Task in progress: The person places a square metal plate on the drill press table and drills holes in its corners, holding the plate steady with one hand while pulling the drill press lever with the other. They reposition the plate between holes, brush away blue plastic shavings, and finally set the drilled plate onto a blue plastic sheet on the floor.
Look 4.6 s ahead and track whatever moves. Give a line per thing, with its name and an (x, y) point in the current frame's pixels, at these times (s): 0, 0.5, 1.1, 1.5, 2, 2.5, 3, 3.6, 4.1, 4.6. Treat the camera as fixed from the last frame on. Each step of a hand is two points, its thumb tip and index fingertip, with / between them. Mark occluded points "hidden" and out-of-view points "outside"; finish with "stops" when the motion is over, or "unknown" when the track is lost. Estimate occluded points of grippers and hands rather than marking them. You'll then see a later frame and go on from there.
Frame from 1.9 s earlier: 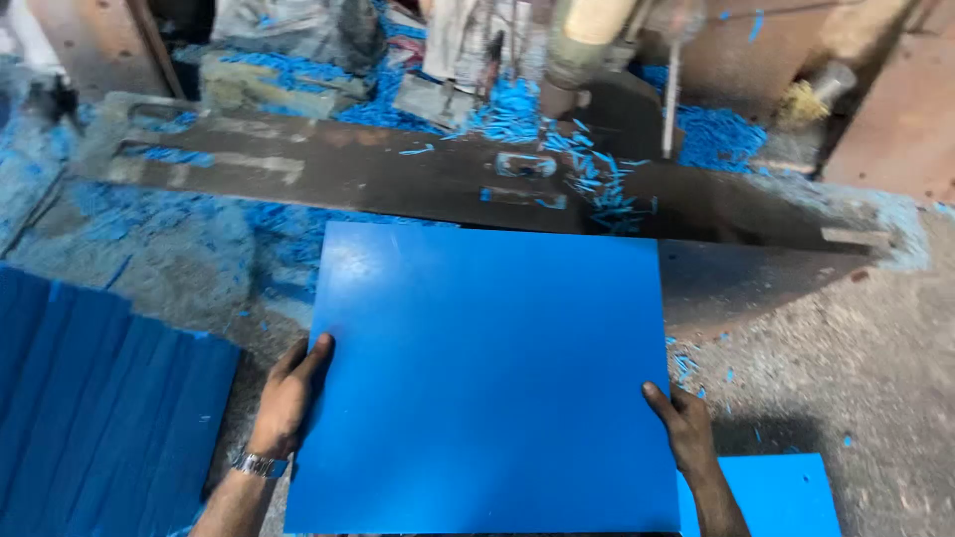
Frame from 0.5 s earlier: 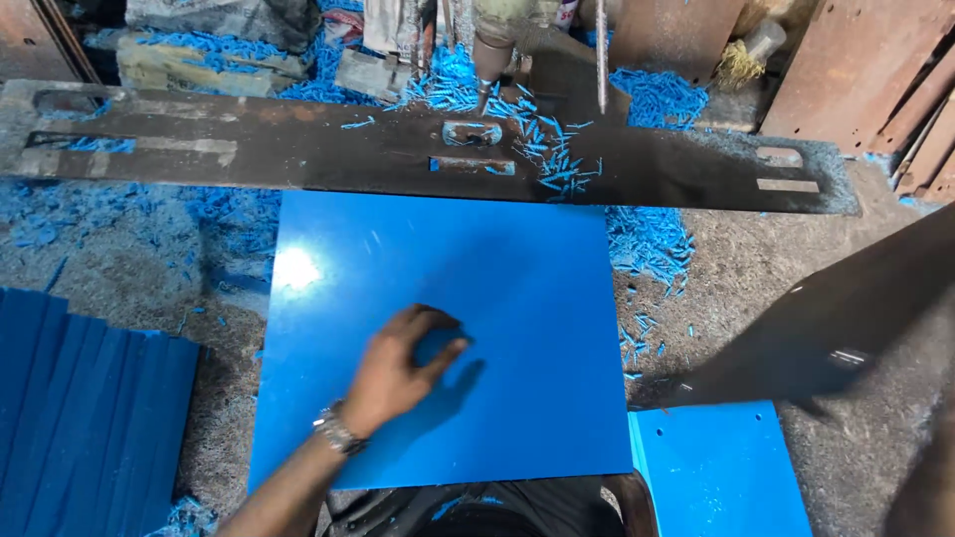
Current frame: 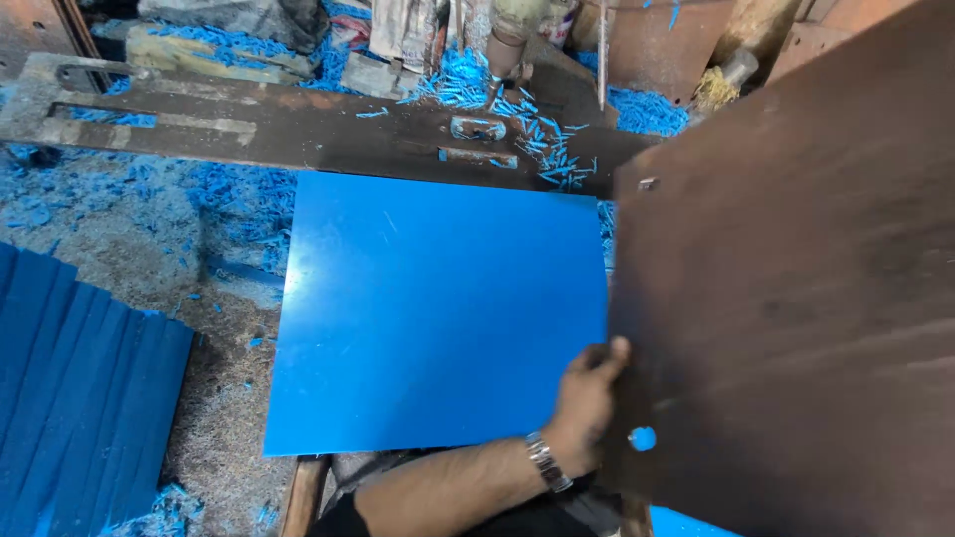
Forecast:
brown metal plate with corner holes: (806, 298) (595, 318) (479, 339) (474, 350) (467, 343) (465, 342) (440, 332) (397, 291) (409, 252) (407, 260)
left hand: (620, 345)/(628, 355) (342, 339)/(349, 342) (277, 368)/(280, 382) (282, 372)/(280, 382) (283, 363)/(277, 383) (262, 355)/(251, 361) (267, 316)/(259, 343) (222, 315)/(233, 335) (259, 254)/(249, 289) (250, 280)/(250, 305)

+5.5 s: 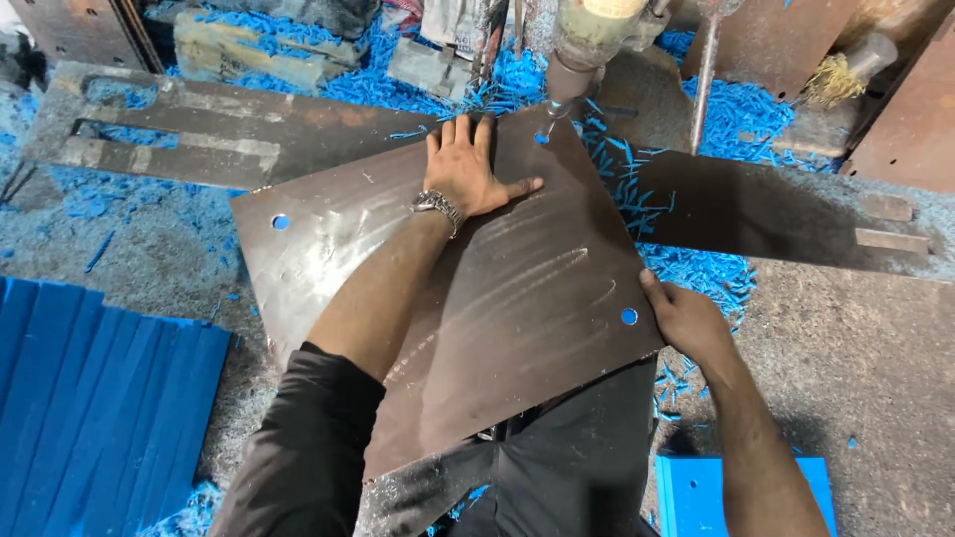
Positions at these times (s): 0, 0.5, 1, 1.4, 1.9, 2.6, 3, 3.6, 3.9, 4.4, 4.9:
drill press feed lever: (704, 87) (704, 87) (743, 74) (763, 67) (757, 74) (737, 94) (736, 92) (733, 96) (730, 99) stops

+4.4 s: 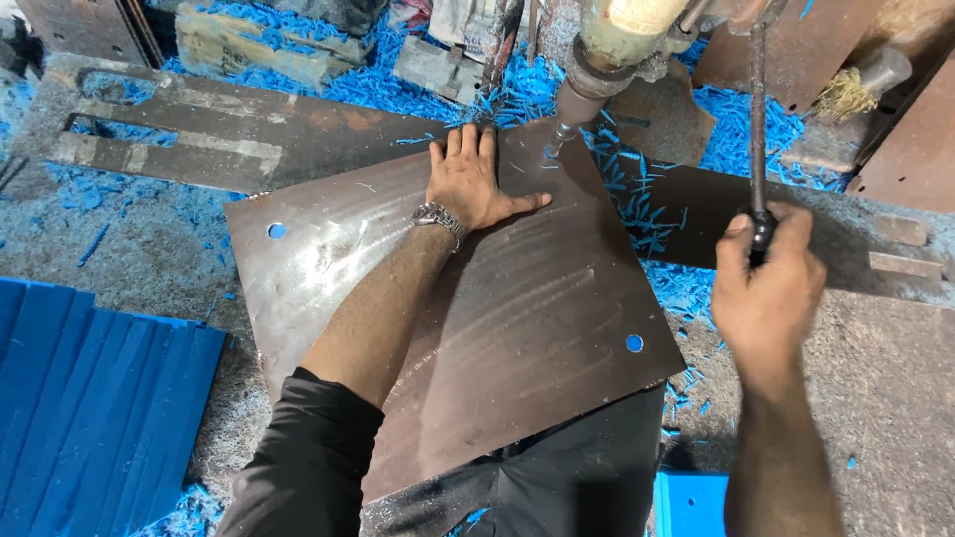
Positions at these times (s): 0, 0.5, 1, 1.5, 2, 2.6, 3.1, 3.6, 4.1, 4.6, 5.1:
drill press feed lever: (758, 124) (753, 119) (750, 124) (743, 115) (738, 121) (733, 122) (726, 116) (720, 116) (712, 105) (704, 109) (698, 101)
right hand: (739, 223)/(759, 215) (734, 213)/(754, 231) (723, 207)/(740, 210) (715, 201)/(732, 200) (705, 203)/(720, 204) (689, 200)/(703, 205) (680, 195)/(698, 200) (671, 185)/(690, 192) (666, 174)/(682, 180) (656, 165)/(676, 171) (652, 156)/(676, 159)

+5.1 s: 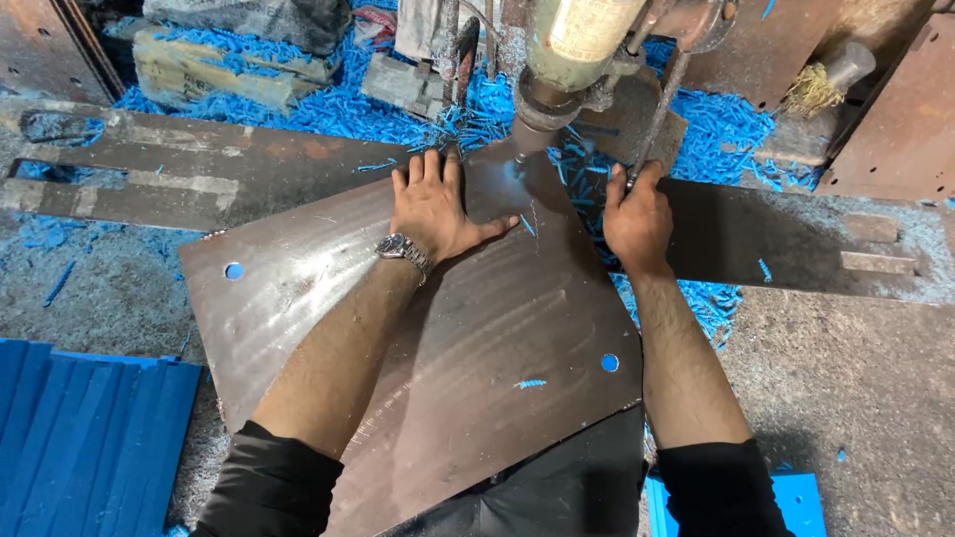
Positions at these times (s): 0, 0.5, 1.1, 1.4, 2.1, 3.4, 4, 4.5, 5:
brown metal plate with corner holes: (419, 340) (419, 342) (420, 344) (420, 345) (425, 343) (427, 349) (436, 353) (425, 347) (426, 344)
drill press feed lever: (660, 116) (661, 112) (657, 109) (655, 106) (656, 93) (660, 73) (678, 67) (676, 147) hidden
right hand: (618, 171)/(643, 173) (618, 157)/(639, 162) (615, 145)/(644, 142) (614, 136)/(643, 134) (616, 119)/(647, 114) (644, 91)/(651, 73) (673, 51)/(655, 35) (632, 229)/(645, 237) unknown

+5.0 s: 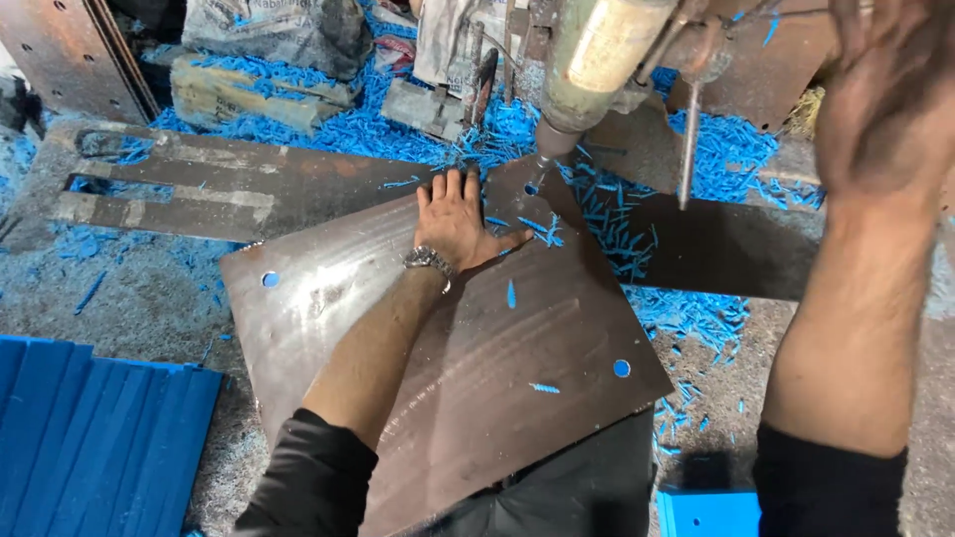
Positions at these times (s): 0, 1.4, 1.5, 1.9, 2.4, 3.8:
brown metal plate with corner holes: (443, 345) (339, 370) (308, 388) (294, 384) (300, 382) (453, 373)
left hand: (530, 235)/(467, 167) (154, 484)/(130, 485) (128, 453)/(80, 431) (131, 393)/(138, 399) (117, 347)/(124, 368) (299, 303)/(306, 308)

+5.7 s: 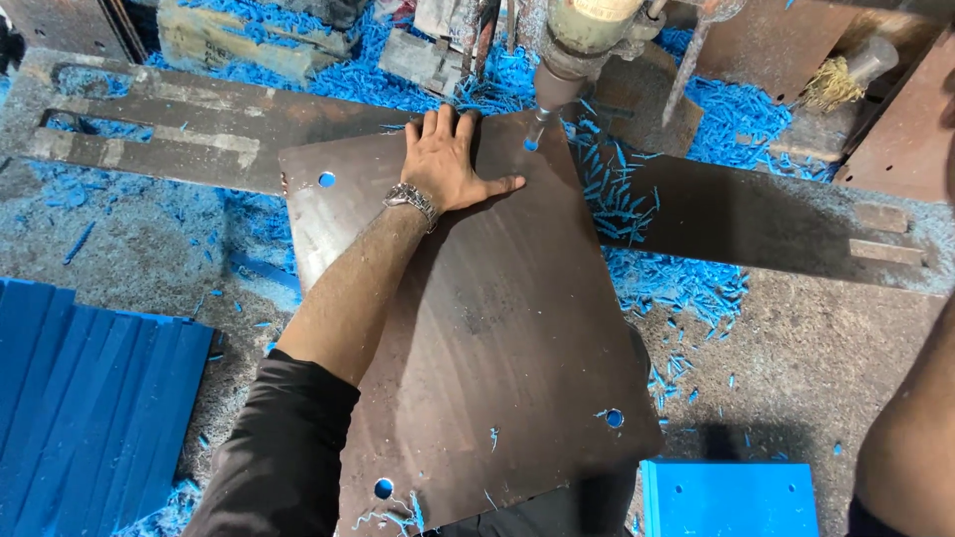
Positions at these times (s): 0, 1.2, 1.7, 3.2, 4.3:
drill press feed lever: (685, 72) (747, 90) (738, 105) (716, 105) (702, 102)
right hand: (942, 75)/(920, 72) (764, 165)/(780, 181) (744, 177)/(747, 193) (702, 186)/(714, 197) (682, 189)/(688, 191)

